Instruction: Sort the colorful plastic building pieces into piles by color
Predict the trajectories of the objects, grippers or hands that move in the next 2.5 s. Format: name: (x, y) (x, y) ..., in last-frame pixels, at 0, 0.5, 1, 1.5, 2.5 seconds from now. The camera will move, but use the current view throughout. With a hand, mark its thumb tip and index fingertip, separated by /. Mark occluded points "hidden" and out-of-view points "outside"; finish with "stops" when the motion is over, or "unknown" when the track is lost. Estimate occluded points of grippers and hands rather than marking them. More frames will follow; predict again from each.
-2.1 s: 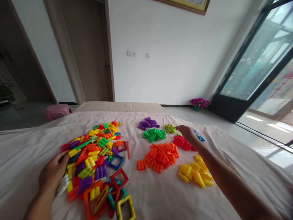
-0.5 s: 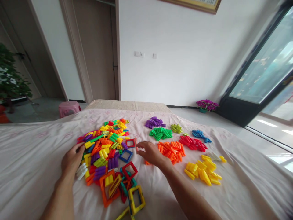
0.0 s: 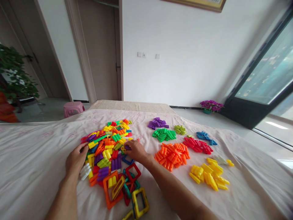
small purple block: (127, 147) (149, 137) (161, 121) hidden hidden
small red block: hidden hidden (129, 135) (130, 135) (138, 143)
left hand: (88, 145)/(87, 145) (88, 144)/(87, 146) (88, 145)/(87, 145) (87, 145)/(87, 145) (116, 142)/(115, 134)
right hand: (125, 152)/(124, 147) (148, 139)/(144, 136) (162, 122)/(160, 118) (132, 137)/(128, 134) (137, 146)/(138, 141)

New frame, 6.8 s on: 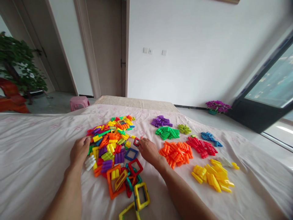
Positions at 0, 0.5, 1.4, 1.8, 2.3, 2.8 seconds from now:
red square frame: (137, 142) hidden hidden (141, 151) stops
blue square frame: (131, 155) (127, 156) (130, 167) (139, 152) (137, 154) (137, 154)
small yellow block: hidden (132, 137) (132, 137) (132, 137) (132, 137) (130, 131)
right hand: (139, 146)/(139, 147) (130, 158)/(130, 157) (133, 176)/(132, 168) (141, 155)/(139, 152) (136, 139)/(133, 135) (130, 132)/(130, 131)

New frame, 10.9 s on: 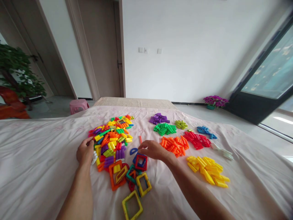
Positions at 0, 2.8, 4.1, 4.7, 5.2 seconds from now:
blue arched frame: (134, 151) (137, 156) hidden hidden (136, 158)
heap of multicolored blocks: (111, 139) (111, 139) (114, 134) (115, 132) (113, 135)
right hand: (139, 152)/(138, 151) (136, 156)/(133, 152) (135, 161)/(129, 162) (135, 162)/(130, 161) (139, 143)/(135, 136)

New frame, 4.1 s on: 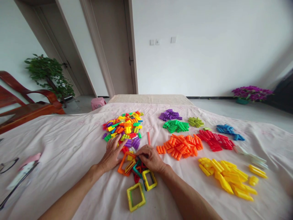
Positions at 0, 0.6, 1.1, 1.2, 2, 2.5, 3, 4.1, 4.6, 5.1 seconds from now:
purple tube block: hidden (144, 134) (143, 133) (143, 132) (169, 111) hidden hidden hidden hidden hidden
wide purple tube block: hidden hidden (130, 142) (130, 142) (130, 142) (130, 142) (130, 142) (130, 142) (128, 143) (135, 139)
left hand: (126, 157)/(127, 140) (136, 138)/(133, 129) (103, 134)/(101, 132) (105, 133)/(104, 132) stops
right hand: (140, 156)/(135, 156) (140, 156)/(136, 156) (146, 139)/(142, 132) (145, 138)/(142, 133) (168, 116)/(166, 114) (172, 116)/(170, 113) (142, 138)/(138, 134) unknown

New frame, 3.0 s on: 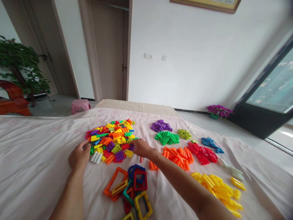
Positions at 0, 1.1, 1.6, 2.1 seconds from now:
wide purple tube block: (119, 156) (119, 156) (117, 157) (126, 152)

